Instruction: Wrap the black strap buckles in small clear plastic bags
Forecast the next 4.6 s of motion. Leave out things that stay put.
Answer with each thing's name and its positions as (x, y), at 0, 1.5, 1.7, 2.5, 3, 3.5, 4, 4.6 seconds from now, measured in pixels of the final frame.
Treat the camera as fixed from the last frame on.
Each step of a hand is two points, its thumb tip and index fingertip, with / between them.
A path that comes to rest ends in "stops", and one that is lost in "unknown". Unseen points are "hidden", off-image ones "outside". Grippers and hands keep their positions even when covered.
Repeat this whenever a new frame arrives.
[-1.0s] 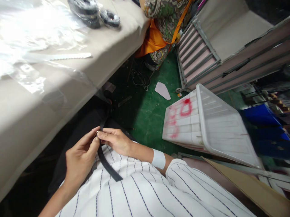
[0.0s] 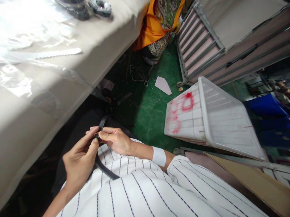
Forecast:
black strap with buckles: (97, 140) (94, 140) (90, 146) (87, 144) (93, 156) (110, 141) (82, 157) (87, 151)
left hand: (99, 137)/(94, 128) (78, 146)/(83, 145) (73, 152)/(77, 149) (101, 149)/(102, 141) (107, 154)/(106, 150) (86, 164)/(87, 158) (69, 170)/(69, 162) (80, 157)/(79, 151)
right hand: (96, 133)/(89, 132) (108, 136)/(99, 128) (106, 138)/(102, 132) (98, 147)/(100, 139) (106, 150)/(110, 144) (130, 126)/(131, 126) (102, 138)/(96, 139) (84, 163)/(75, 151)

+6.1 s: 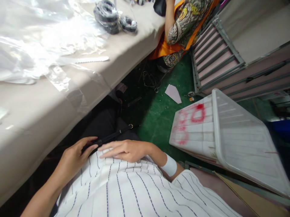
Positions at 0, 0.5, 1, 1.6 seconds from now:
black strap with buckles: (106, 139) (92, 147) (92, 147) (90, 149)
left hand: (95, 146)/(95, 139) (88, 152)/(88, 145) (90, 152)/(91, 146) (91, 151)/(90, 145)
right hand: (115, 157)/(102, 160) (101, 143)/(97, 140) (96, 146)/(97, 142) (97, 148)/(93, 146)

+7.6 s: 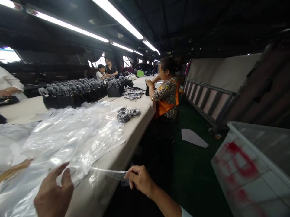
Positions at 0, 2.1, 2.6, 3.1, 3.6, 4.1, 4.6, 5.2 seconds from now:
black strap with buckles: (125, 176) hidden (151, 183) (148, 180) (147, 182) (138, 199) (137, 195) (142, 199)
small clear plastic bag: (103, 172) hidden (127, 184) (147, 187) (147, 183) (135, 193) (134, 199) (140, 199)

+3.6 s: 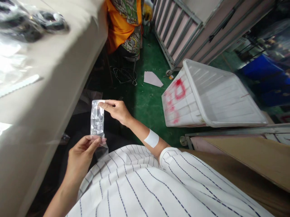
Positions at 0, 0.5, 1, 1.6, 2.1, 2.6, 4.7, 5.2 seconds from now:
black strap with buckles: (97, 119) (87, 136) (87, 133) (95, 133) (97, 134) (96, 134) (121, 112) (114, 104)
small clear plastic bag: (97, 121) (80, 132) (83, 137) (92, 134) (94, 136) (93, 136) (119, 111) (79, 118)
left hand: (102, 138)/(99, 138) (76, 122)/(71, 122) (87, 134)/(87, 132) (94, 139)/(95, 139) (96, 140)/(98, 139) (96, 136)/(92, 138) unknown
right hand: (98, 105)/(97, 109) (90, 145)/(92, 146) (91, 144)/(90, 146) (89, 148)/(94, 149) (88, 150)/(101, 146) (89, 144)/(98, 145) (125, 101)/(124, 104) (121, 104)/(116, 102)

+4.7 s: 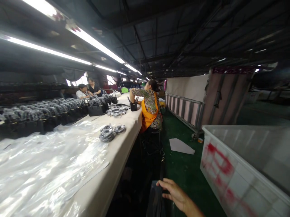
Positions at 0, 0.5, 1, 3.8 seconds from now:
black strap with buckles: (156, 198) (150, 186) (137, 210) (129, 207)
small clear plastic bag: (154, 196) (122, 205) (115, 208) (122, 193)
right hand: (159, 180)/(157, 185) (157, 185)/(151, 183) (149, 214)/(141, 214) (128, 216)/(132, 199)

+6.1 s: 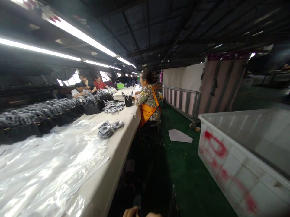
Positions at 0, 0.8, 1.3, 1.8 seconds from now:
small clear plastic bag: hidden (138, 205) (138, 194) (138, 200)

